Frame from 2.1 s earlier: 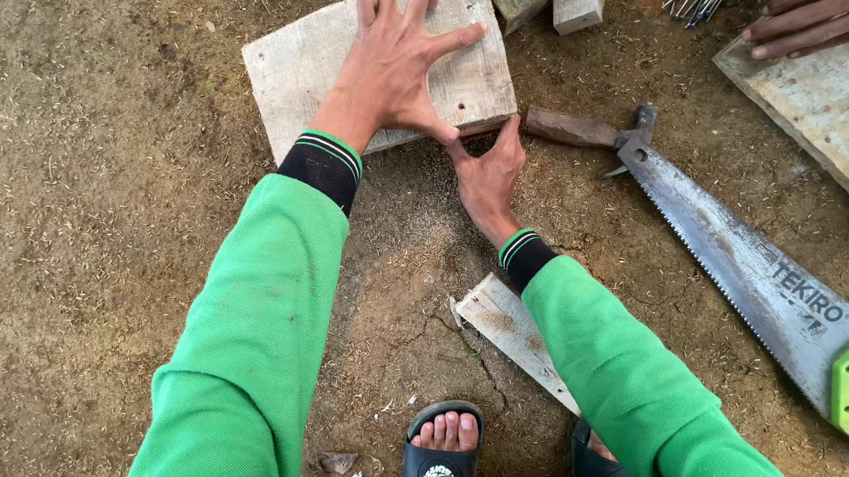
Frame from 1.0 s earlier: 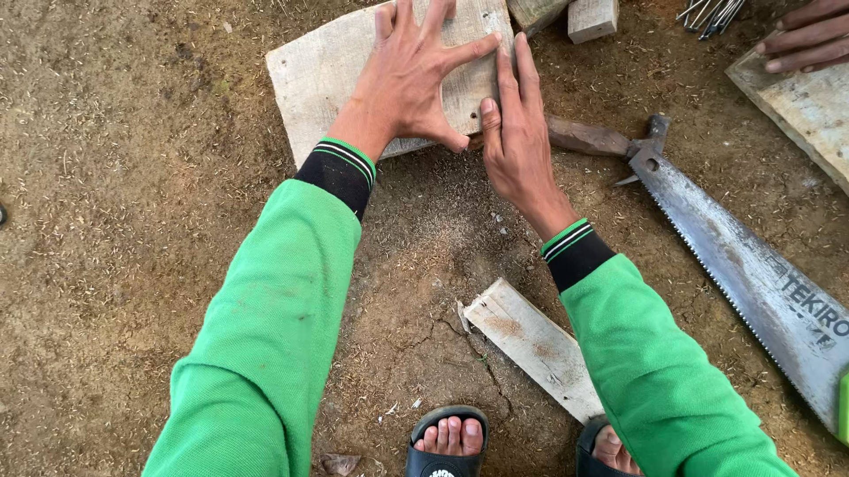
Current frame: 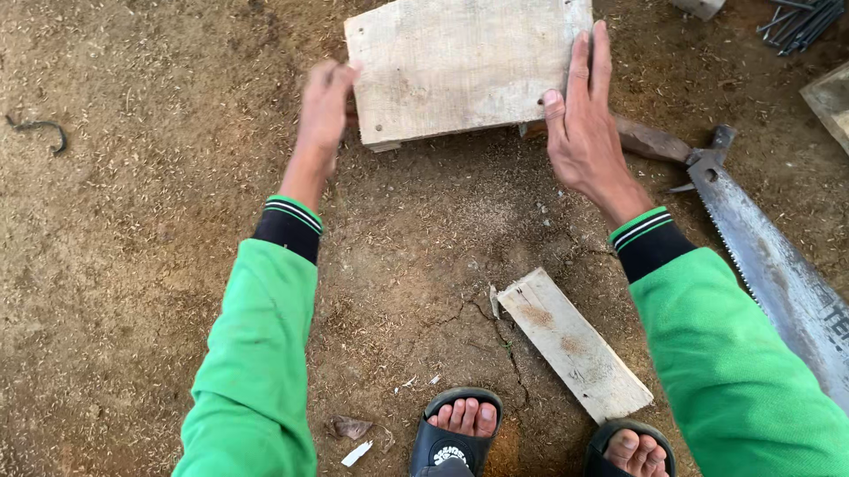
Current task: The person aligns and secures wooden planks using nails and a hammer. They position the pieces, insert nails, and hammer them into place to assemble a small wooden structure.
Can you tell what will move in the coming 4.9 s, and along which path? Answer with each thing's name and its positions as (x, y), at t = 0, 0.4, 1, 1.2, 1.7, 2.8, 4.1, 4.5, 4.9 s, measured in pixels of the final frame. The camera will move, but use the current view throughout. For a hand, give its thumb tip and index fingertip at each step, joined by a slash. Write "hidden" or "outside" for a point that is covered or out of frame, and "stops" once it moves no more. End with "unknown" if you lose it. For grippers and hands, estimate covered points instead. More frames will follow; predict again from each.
wide pale wooden board with nail holes: (471, 60) (463, 59) (463, 58) (462, 55) (462, 57) (464, 52) (462, 51) (457, 59) (448, 61)
left hand: (354, 68)/(336, 62) (368, 72)/(365, 74) (365, 73)/(354, 69) (365, 79)/(347, 84) (377, 82)/(337, 62) (395, 134)/(336, 97) (408, 149)/(351, 126) (406, 154)/(351, 129) (410, 158)/(352, 128)
right hand: (558, 89)/(588, 33) (547, 87)/(580, 33) (547, 88)/(576, 31) (546, 85)/(578, 31) (545, 85)/(577, 31) (550, 79)/(576, 22) (548, 86)/(574, 26) (547, 89)/(566, 31) (546, 91)/(569, 39)

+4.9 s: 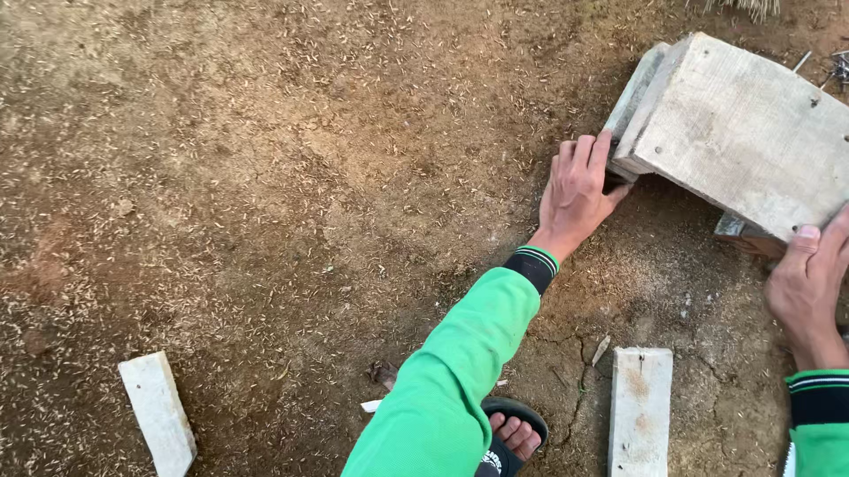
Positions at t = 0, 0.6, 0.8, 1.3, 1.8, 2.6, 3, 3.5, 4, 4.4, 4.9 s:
wide pale wooden board with nail holes: (749, 139) (759, 137) (753, 135) (767, 149) (770, 143) (754, 143) (762, 151) (772, 155) (759, 154) (771, 151) (796, 141)
left hand: (623, 189)/(606, 128) (623, 186)/(601, 125) (624, 186)/(599, 123) (755, 123)/(774, 41) (760, 131)/(757, 53) (754, 135)/(751, 58) (749, 137)/(747, 59) (758, 138)/(758, 59) (770, 134)/(786, 59) (772, 135)/(784, 60) (779, 133)/(785, 58)
right hand: (809, 225)/outside (806, 223)/outside (801, 223)/outside (809, 226)/outside (814, 230)/outside outside (798, 167)/(847, 128) (845, 155)/outside (809, 166)/outside (797, 216)/outside (725, 315)/(750, 288)

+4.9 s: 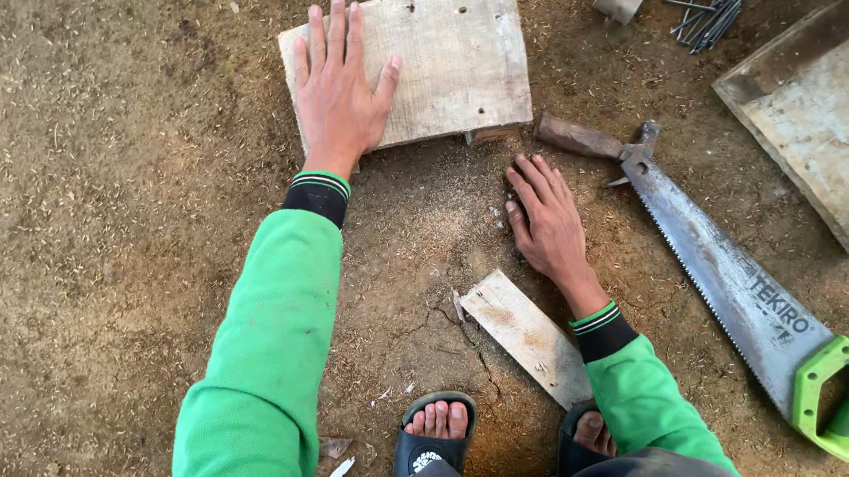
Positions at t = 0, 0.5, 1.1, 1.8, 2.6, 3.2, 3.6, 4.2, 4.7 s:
left hand: (394, 62)/(350, 7) (394, 59)/(351, 2) (397, 56)/outside (398, 42)/outside (396, 43)/outside (405, 34)/outside (405, 32)/outside stops
right hand: (511, 206)/(511, 171) (511, 204)/(511, 169) (514, 202)/(514, 168) outside outside (638, 298)/(652, 269) stops

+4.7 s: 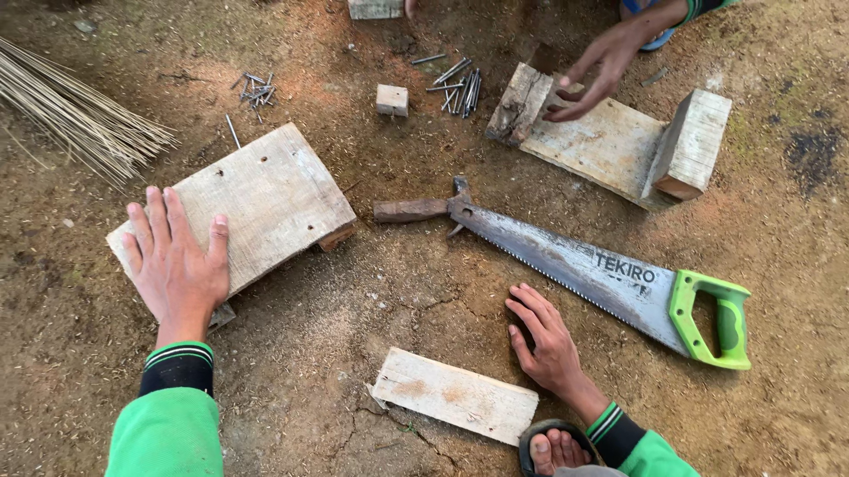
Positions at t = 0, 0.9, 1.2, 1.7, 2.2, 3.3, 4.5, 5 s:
wide pale wooden board with nail holes: (236, 219) (236, 219) (236, 219) (236, 219) (236, 219) (236, 219) (254, 234) (264, 231)
right hand: (512, 328)/(510, 301) (511, 329)/(510, 301) (511, 328)/(509, 301) (511, 328)/(509, 301) (510, 324)/(507, 297) (537, 335)/(529, 310) (324, 199)/(347, 174) (331, 195)/(347, 173)

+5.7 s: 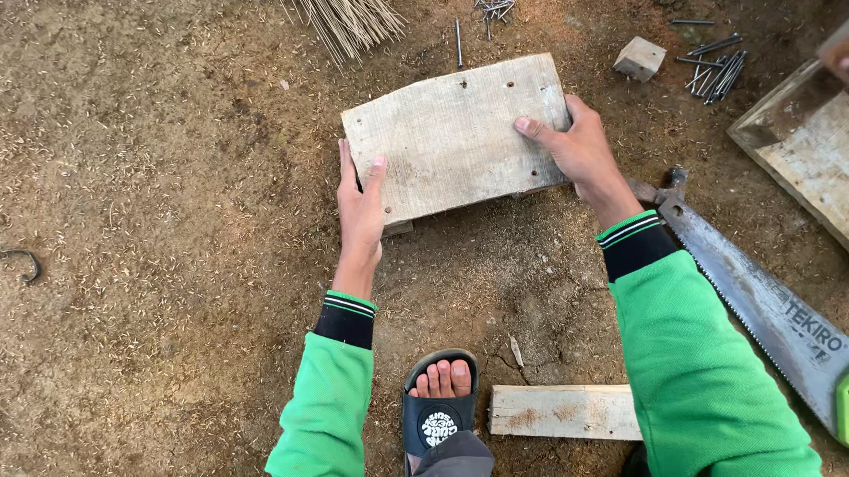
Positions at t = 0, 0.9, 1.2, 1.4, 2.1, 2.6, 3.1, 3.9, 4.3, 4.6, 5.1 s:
wide pale wooden board with nail holes: (456, 140) (457, 137) (460, 135) (458, 134) (458, 133) (439, 108) (367, 152) (616, 304) (542, 304) (509, 298) (511, 297)
short weathered wooden block: hidden hidden hidden hidden hidden hidden (526, 120) (799, 317) (665, 305) (611, 298) (602, 282)
left hand: (380, 159)/(344, 141) (379, 156)/(343, 137) (378, 155)/(343, 135) (378, 157)/(343, 134) (377, 155)/(342, 133) (341, 148)/(320, 127) (285, 190)/(256, 176) (523, 351)/(534, 361) (443, 332)/(467, 342) (410, 327)/(444, 320) (444, 329)/(464, 305)
right hand: (519, 124)/(537, 106) (523, 124)/(535, 107) (526, 122)/(529, 114) (528, 121)/(529, 118) (530, 123)/(532, 120) (559, 104)/(534, 95) (512, 164)/(549, 125) (801, 345)/(831, 313) (644, 337)/(685, 305) (589, 325)/(627, 295) (581, 313)/(619, 281)

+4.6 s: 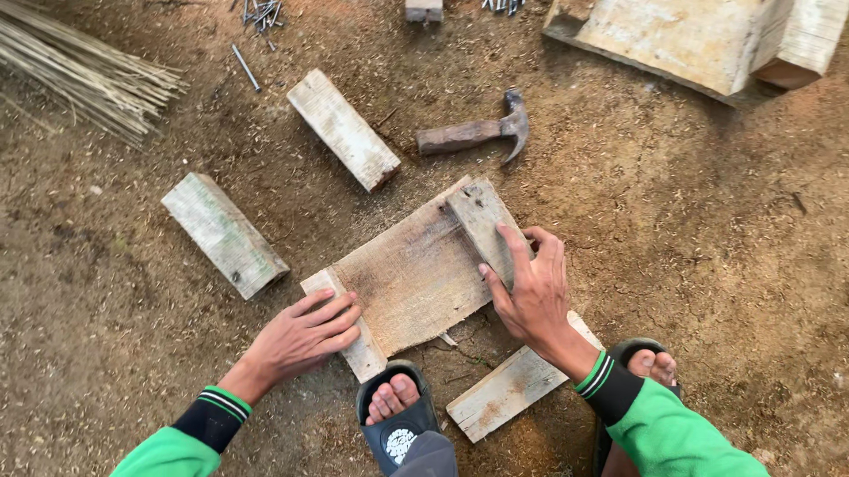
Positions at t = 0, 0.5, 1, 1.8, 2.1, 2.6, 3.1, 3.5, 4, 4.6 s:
wide pale wooden board with nail holes: (409, 274) (400, 280) (394, 280) (420, 279) (420, 289) (412, 292) (408, 292) (408, 298) (428, 284) (433, 281)
short weathered wooden block: (492, 235) (479, 222) (489, 245) (525, 226) (495, 239) (489, 235) (487, 239) (482, 233) (460, 196) (455, 194)
left hand: (332, 344)/(357, 325) (354, 337)/(362, 306) (467, 224)/(442, 174) (447, 238)/(432, 205) (449, 245)/(430, 209) (447, 248)/(427, 212) (448, 245)/(429, 212) (444, 246)/(430, 218) (427, 226)/(410, 204) (427, 224)/(407, 203)
right hand: (485, 268)/(503, 225) (473, 260)/(492, 214) (530, 241)/(492, 226) (513, 262)/(542, 217) (488, 277)/(521, 223) (484, 272)/(514, 220) (486, 280)/(514, 225) (484, 277)/(512, 225) (476, 236)/(486, 181) (474, 234)/(482, 179)

